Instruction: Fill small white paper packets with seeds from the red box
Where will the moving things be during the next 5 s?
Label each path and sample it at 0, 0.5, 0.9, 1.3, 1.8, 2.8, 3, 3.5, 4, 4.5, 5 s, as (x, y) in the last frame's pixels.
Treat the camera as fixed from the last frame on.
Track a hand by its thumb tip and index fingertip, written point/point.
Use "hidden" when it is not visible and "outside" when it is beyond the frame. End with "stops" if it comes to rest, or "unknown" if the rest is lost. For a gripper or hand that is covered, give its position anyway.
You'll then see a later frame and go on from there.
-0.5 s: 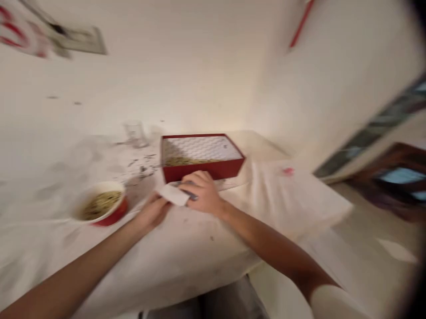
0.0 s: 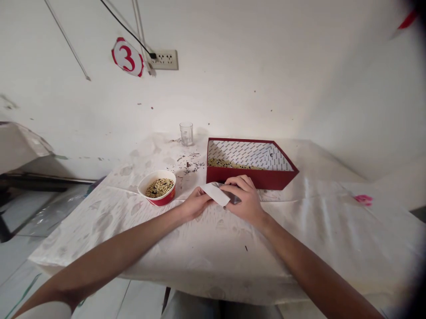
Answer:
small gray metal tool: (231, 197) (229, 197) (230, 197) (231, 194) (233, 195) (229, 197) (227, 197) (226, 195) (221, 196) (227, 195) (235, 194)
left hand: (220, 194)/(222, 191) (219, 195)/(222, 191) (220, 196)/(223, 193) (217, 195)/(221, 189) (219, 194)/(221, 191) (221, 196)/(223, 195) (224, 197)/(225, 196) (224, 199)/(222, 194) (221, 200)/(217, 198) (220, 194)/(216, 195) (216, 191)/(219, 190)
right hand: (226, 194)/(219, 190) (228, 195)/(219, 191) (227, 194)/(219, 192) (224, 189)/(220, 189) (224, 192)/(219, 191) (223, 196)/(219, 193) (222, 195)/(220, 194) (224, 195)/(221, 195) (224, 197)/(217, 199) (223, 192)/(219, 192) (226, 192)/(222, 190)

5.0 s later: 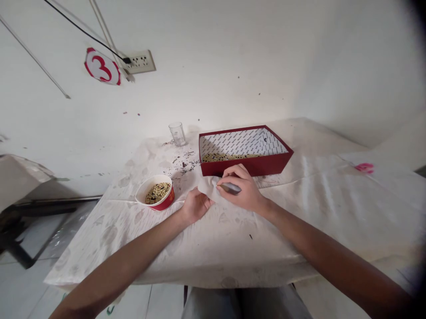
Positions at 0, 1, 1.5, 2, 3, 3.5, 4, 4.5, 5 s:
white paper sheet: (209, 188) (211, 193) (205, 205) (216, 201) (215, 189) (215, 187) (216, 190) stops
left hand: (212, 187)/(215, 185) (209, 189)/(213, 184) (208, 189)/(213, 188) (216, 195)/(221, 190) (214, 189)/(217, 180) (210, 185)/(214, 178) (212, 190)/(215, 181) (218, 195)/(220, 188) (221, 194)/(223, 190)
right hand: (221, 186)/(217, 185) (217, 185)/(210, 184) (154, 186)/(146, 189) (233, 157)/(228, 155) (231, 163)/(231, 162) (220, 152)/(219, 155) (225, 179)/(221, 180) (223, 188)/(218, 189) (225, 190)/(221, 191)

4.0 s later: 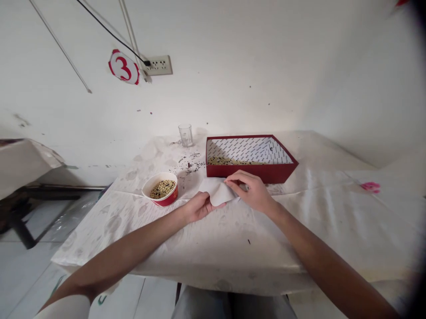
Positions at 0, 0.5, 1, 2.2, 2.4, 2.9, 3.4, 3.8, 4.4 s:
small gray metal tool: (241, 186) (240, 190) (241, 190) (240, 188) (239, 189) (236, 189) (230, 188) hidden hidden
left hand: (215, 192)/(219, 183) (220, 197)/(223, 191) (224, 196)/(226, 192) (224, 197)/(221, 186) (221, 196)/(220, 185) (220, 194)/(220, 186) (225, 198)/(221, 188) (221, 195)/(222, 187) (224, 198)/(221, 195)
right hand: (230, 182)/(225, 183) (227, 191)/(222, 191) (228, 193)/(224, 193) (228, 194)/(225, 194) (227, 191)/(223, 191) (223, 191)/(220, 190) (226, 194)/(224, 185) (236, 176)/(234, 178) (235, 176)/(234, 182)

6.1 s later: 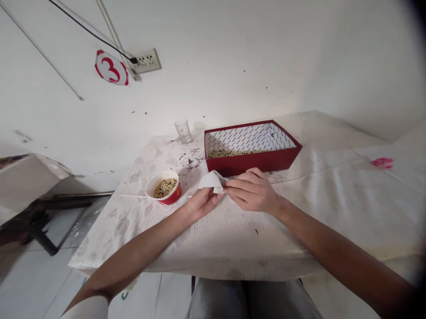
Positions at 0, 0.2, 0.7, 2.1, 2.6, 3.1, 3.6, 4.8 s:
white paper sheet: (210, 183) (212, 183) (215, 185) (216, 184) (218, 187) (223, 191) (220, 188) (215, 189)
small gray metal tool: (242, 193) (243, 195) (242, 183) (233, 188) (236, 187) (239, 185) (236, 187) (238, 188)
left hand: (221, 182)/(219, 175) (222, 184)/(220, 176) (223, 187)/(219, 176) (225, 191)/(224, 185) (227, 196)/(227, 188) (233, 201)/(235, 193) (227, 189)/(226, 188) (223, 189)/(222, 183)
right hand: (230, 190)/(222, 194) (229, 189)/(225, 191) (230, 182)/(226, 179) (228, 184)/(226, 185) (230, 187)/(230, 188) (232, 190)/(231, 192) (229, 186)/(227, 186) (228, 189)/(222, 188)

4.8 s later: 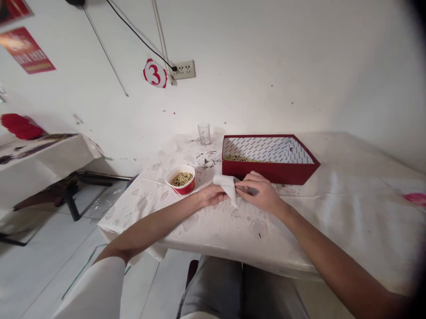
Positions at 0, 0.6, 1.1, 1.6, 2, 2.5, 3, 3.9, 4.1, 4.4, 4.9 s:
white paper sheet: (227, 187) (229, 186) (231, 183) (239, 184) (232, 189) (230, 189) (226, 183) (236, 187) (236, 189) (233, 187) (231, 182)
small gray metal tool: (248, 190) (246, 190) (244, 187) hidden hidden hidden hidden hidden hidden (244, 182) (247, 178)
left hand: (233, 189)/(233, 184) (235, 189)/(236, 184) (227, 184)/(235, 182) (223, 180)/(224, 182) (232, 190)/(232, 182) (231, 189)/(231, 182) (227, 179)/(226, 179) (233, 182)/(231, 185) (234, 186)/(230, 187) (230, 185)/(232, 181) (225, 178)/(230, 176)
right hand: (239, 188)/(234, 187) (239, 185)/(234, 186) (237, 184)/(232, 182) (178, 176)/(180, 177) (236, 149)/(236, 150) (252, 171)/(251, 171) (243, 160)/(246, 160) (236, 179)/(235, 183) (235, 181)/(234, 186) (233, 181)/(230, 180) (235, 175)/(231, 174)

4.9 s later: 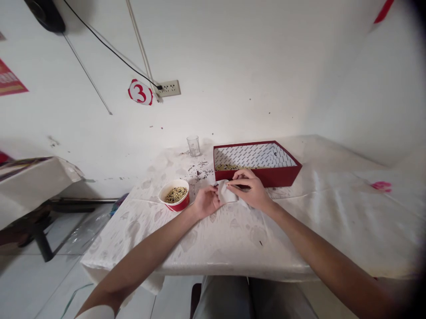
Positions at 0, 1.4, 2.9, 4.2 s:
left hand: (221, 189)/(225, 186) (226, 191)/(227, 189) (225, 189)/(225, 186) (229, 191)/(232, 192)

